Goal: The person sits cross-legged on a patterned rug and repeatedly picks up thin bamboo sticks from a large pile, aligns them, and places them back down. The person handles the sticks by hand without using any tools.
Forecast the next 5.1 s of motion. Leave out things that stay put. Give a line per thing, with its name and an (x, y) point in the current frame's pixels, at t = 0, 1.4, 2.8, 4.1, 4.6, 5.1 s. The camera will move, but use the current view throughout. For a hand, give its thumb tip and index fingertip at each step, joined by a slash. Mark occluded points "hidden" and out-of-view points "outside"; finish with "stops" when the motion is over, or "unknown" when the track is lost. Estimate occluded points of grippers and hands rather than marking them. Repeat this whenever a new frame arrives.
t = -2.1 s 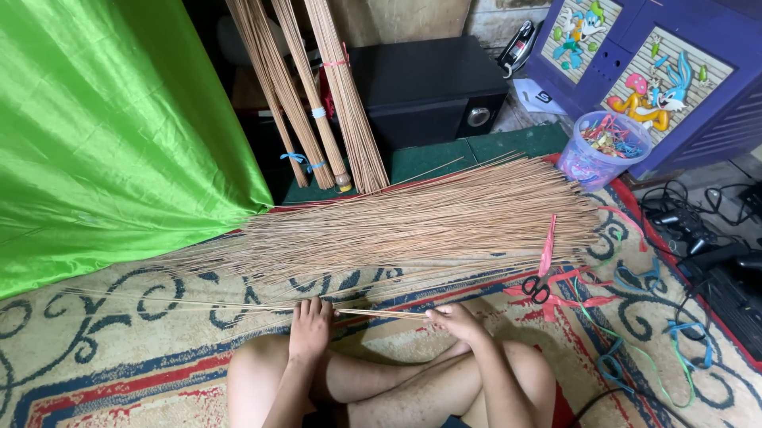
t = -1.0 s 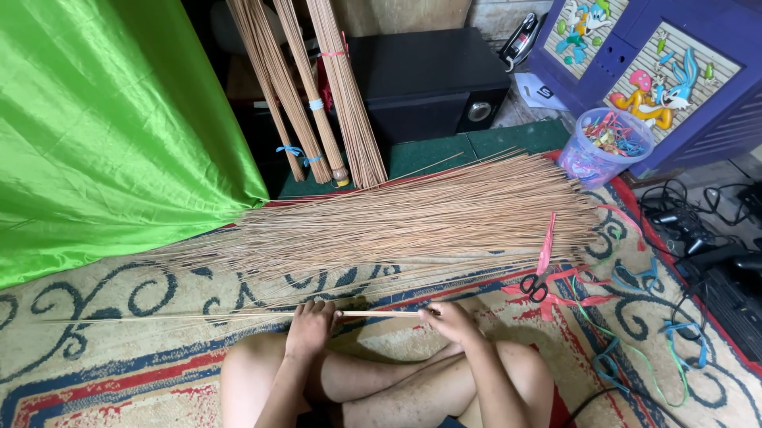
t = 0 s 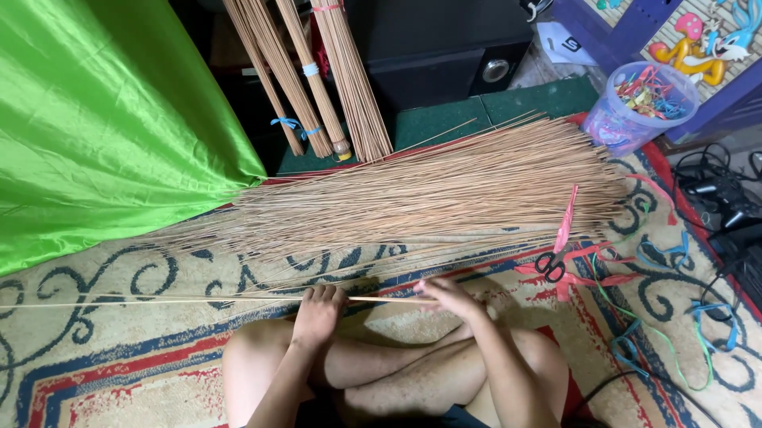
small bunch of thin bamboo sticks: (264, 297) (277, 302) (264, 315) stops
single thin bamboo stick: hidden hidden (380, 288) (353, 283) (321, 294) (297, 306)
left hand: (346, 301)/(338, 299) (349, 297)/(349, 298) (365, 293)/(356, 279) (294, 299)/(292, 297) (326, 296)/(321, 296) (345, 306)/(341, 297)
right hand: (419, 281)/(419, 285) (435, 291)/(428, 285) (427, 302)/(426, 286) (446, 286)/(448, 286) (442, 299)/(449, 310) (416, 309)/(431, 323)

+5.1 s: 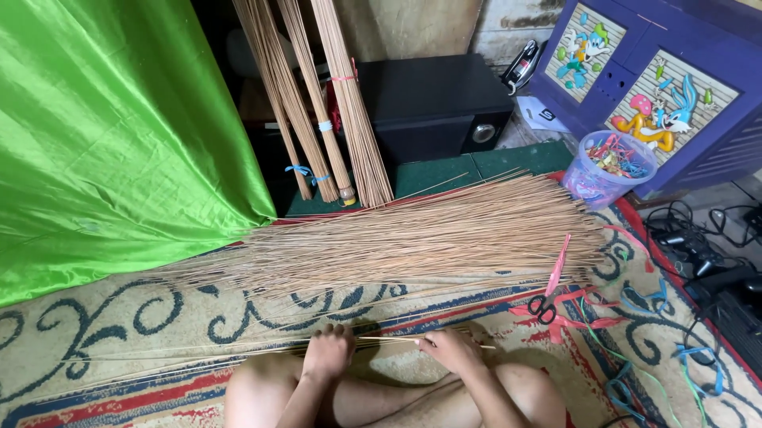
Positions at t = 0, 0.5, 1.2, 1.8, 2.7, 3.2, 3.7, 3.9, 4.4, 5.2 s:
single thin bamboo stick: (304, 339) (314, 332) (357, 324) (398, 324) (421, 327) (449, 320) (453, 328) (457, 325) (483, 330) (403, 306)
left hand: (349, 341)/(345, 332) (343, 333)/(340, 334) (337, 330)/(337, 328) (332, 333)/(340, 329) (335, 336)/(343, 331) (337, 327)/(337, 330) (341, 330)/(340, 332) (338, 327)/(332, 329) (344, 326)/(337, 332) (318, 314)/(310, 319)
right hand: (418, 343)/(433, 356) (426, 338)/(432, 351) (433, 330)/(435, 341) (429, 329)/(431, 339) (425, 328)/(429, 335) (434, 318)/(439, 327) (423, 329)/(428, 337) (426, 321)/(428, 326) (422, 329)/(425, 331) (436, 317)/(438, 319)

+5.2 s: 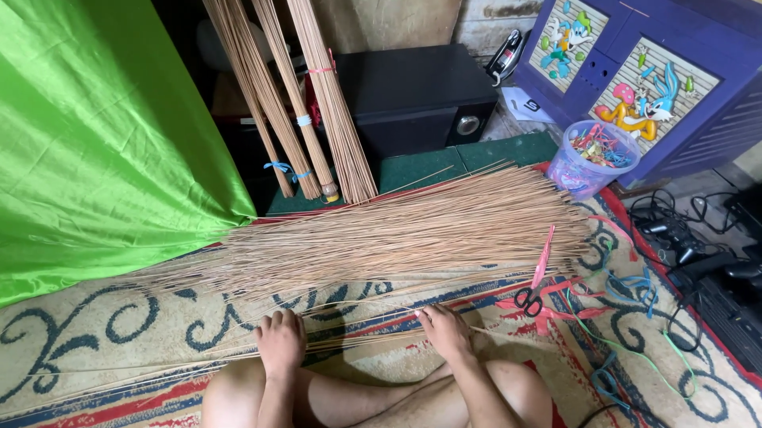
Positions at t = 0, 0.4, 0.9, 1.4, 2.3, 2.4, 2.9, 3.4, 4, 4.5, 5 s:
small bunch of thin bamboo sticks: (248, 354) (248, 354) (248, 354) (248, 354) (254, 354) (255, 354) (258, 349) (252, 346) (250, 341) (248, 336) (254, 327)
single thin bamboo stick: (387, 304) (336, 313) (298, 321) (283, 340) hidden hidden hidden hidden hidden hidden hidden
left hand: (299, 317)/(291, 322) (315, 327)/(310, 327) (316, 323)/(310, 323) (308, 337)/(305, 343) (341, 346)/(334, 353) (342, 346)/(333, 352) (326, 343)/(326, 345) (315, 332)/(313, 337) (332, 340)/(323, 335) (329, 331)/(311, 330) (331, 330)/(317, 334)
right hand: (420, 315)/(423, 317) (413, 318)/(415, 320) (410, 323)/(407, 324) (423, 336)/(419, 328) (431, 339)/(426, 334) (431, 340)/(428, 335) (427, 343)/(416, 327) (439, 311)/(426, 306) (424, 327)/(424, 331) (420, 334)/(420, 333) (447, 306)/(436, 316)

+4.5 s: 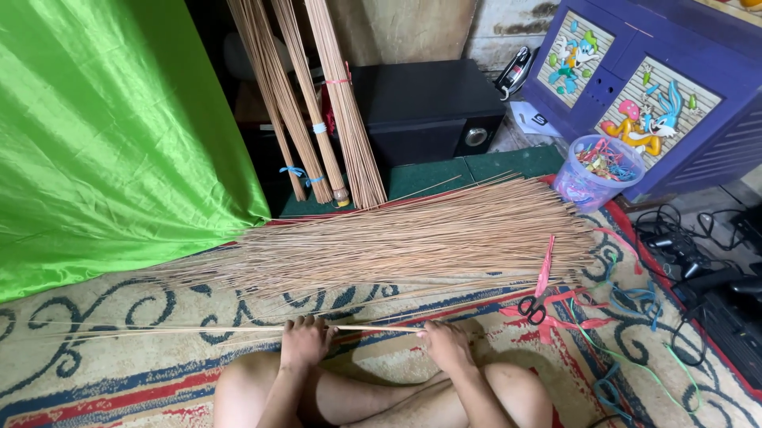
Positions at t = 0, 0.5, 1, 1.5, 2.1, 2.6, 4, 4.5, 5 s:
small bunch of thin bamboo sticks: (260, 329) (266, 321) (259, 321) (258, 326) (262, 321) (261, 324) (267, 348) (259, 344) (259, 344)
left hand: (336, 328)/(319, 326) (339, 326)/(325, 330) (320, 321)/(312, 317) (322, 324)/(316, 321) (336, 323)/(325, 325) (330, 322)/(318, 321) (358, 338)/(352, 324) (340, 323)/(339, 319) (335, 322)/(332, 319)
right hand: (424, 334)/(424, 334) (451, 308)/(440, 318) (416, 323)/(426, 316) (415, 330)/(422, 339) (447, 294)/(434, 310) (410, 327)/(417, 330) (432, 333)/(423, 324) (417, 333)/(419, 315) (427, 307)/(437, 302)

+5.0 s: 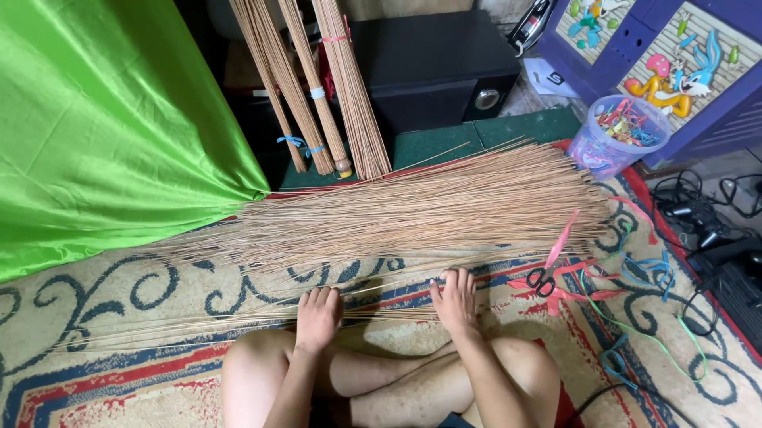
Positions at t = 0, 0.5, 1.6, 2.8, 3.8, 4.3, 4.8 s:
single thin bamboo stick: (387, 285) (341, 311) (284, 309) (302, 294) (334, 302) (375, 292) (416, 296)
left hand: (338, 301)/(335, 298) (337, 311)/(336, 318) (344, 309)/(332, 310) (330, 294)/(320, 293) (340, 304)/(339, 305) (334, 301)/(335, 299) (336, 305)/(337, 306)
right hand: (433, 284)/(443, 279) (416, 307)/(417, 311) (429, 306)/(442, 315) (431, 302)/(443, 319) (421, 311)/(428, 318) (443, 297)/(443, 301) (425, 299)/(430, 306)

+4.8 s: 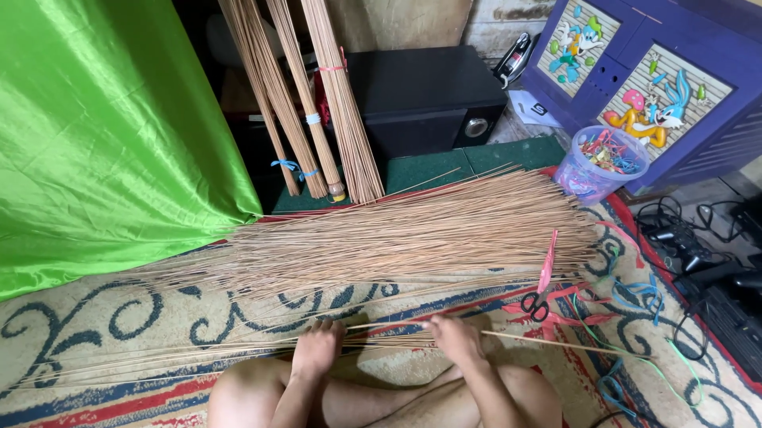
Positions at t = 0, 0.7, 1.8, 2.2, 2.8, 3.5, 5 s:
single thin bamboo stick: (417, 322) (417, 316) (403, 328) (370, 320) (335, 320) (341, 325) hidden
left hand: (334, 332)/(335, 334) (332, 326)/(331, 327) (350, 334)/(342, 329) (335, 322)/(329, 327) (340, 321)/(329, 322) (336, 325)/(326, 327) (346, 337)/(334, 337)
right hand: (426, 326)/(431, 333) (429, 321)/(433, 325) (416, 331)/(423, 330) (419, 328)/(425, 335) (420, 327)/(429, 337) (424, 334)/(424, 335) (421, 347)/(424, 353)

